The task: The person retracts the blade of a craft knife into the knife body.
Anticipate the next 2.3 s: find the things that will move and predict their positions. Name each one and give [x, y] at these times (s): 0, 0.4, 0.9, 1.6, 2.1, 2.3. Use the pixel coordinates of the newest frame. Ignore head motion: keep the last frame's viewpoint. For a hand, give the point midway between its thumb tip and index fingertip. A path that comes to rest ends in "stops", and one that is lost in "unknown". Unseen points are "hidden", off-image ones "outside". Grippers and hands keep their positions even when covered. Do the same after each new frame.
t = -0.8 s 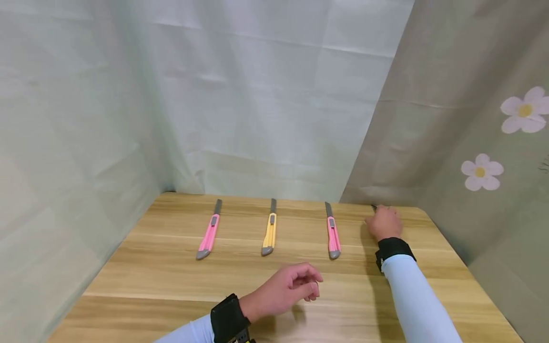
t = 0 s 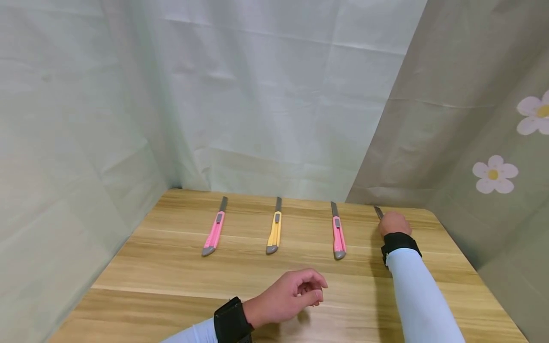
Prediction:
yellow craft knife: [383, 221] [384, 235] [364, 225] [315, 239] [307, 252] [305, 253]
left hand: [316, 292] [312, 288] [302, 275] [292, 271] stops
right hand: [377, 228] [374, 228] [355, 207] [305, 213] [298, 223] [296, 224]

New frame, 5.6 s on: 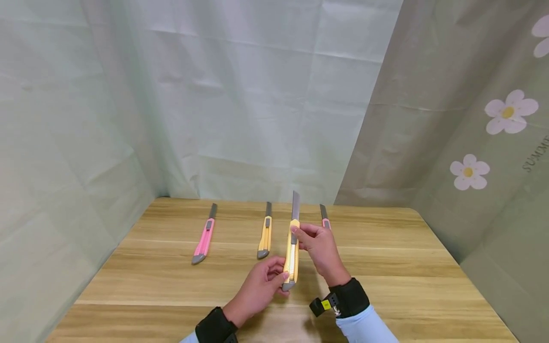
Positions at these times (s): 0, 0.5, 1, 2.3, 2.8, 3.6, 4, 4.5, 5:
right hand: [283, 227] [282, 230] [282, 231] [279, 234] [277, 237] [277, 236] [277, 237] [277, 240] [275, 242]

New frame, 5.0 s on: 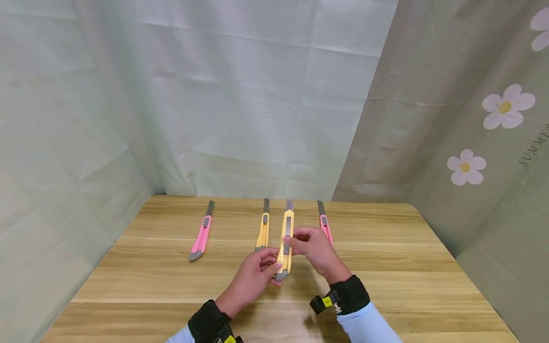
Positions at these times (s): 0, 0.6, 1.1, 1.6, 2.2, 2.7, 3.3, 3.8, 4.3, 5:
left hand: [275, 259] [274, 258] [274, 258] [274, 258] [273, 257] [272, 256] [271, 256] [271, 256] [271, 256] [283, 270]
right hand: [274, 239] [273, 239] [273, 239] [272, 242] [272, 244] [271, 243] [272, 245] [271, 247] [271, 247] [282, 261]

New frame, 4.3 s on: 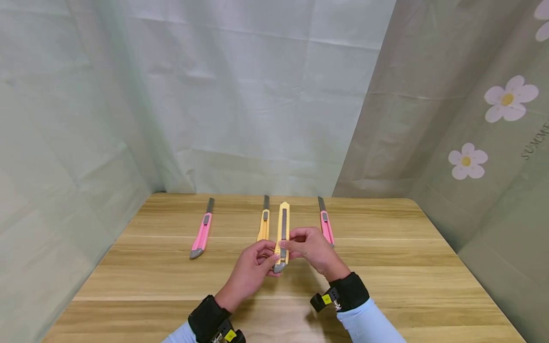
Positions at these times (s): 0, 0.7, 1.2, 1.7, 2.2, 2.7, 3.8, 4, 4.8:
yellow craft knife: [283, 237] [293, 249] [313, 271] [318, 275] stops
left hand: [271, 253] [283, 267] [301, 293] [305, 297] [305, 299] [305, 299] [288, 278] [284, 279] [281, 279]
right hand: [271, 244] [282, 258] [302, 272] [308, 274] [310, 276] [310, 276] [320, 224] stops

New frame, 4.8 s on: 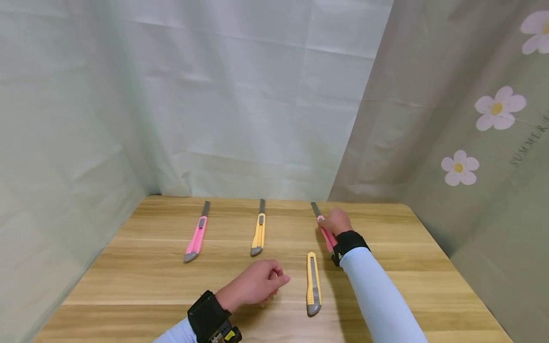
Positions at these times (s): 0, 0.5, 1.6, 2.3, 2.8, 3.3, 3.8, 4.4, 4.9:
pink craft knife: [327, 233] [321, 221] [293, 233] [292, 254] [293, 255] [291, 256] stops
left hand: [277, 283] [280, 278] [276, 262] [281, 279] stops
right hand: [314, 225] [307, 213] [285, 221] [283, 232] [283, 231] stops

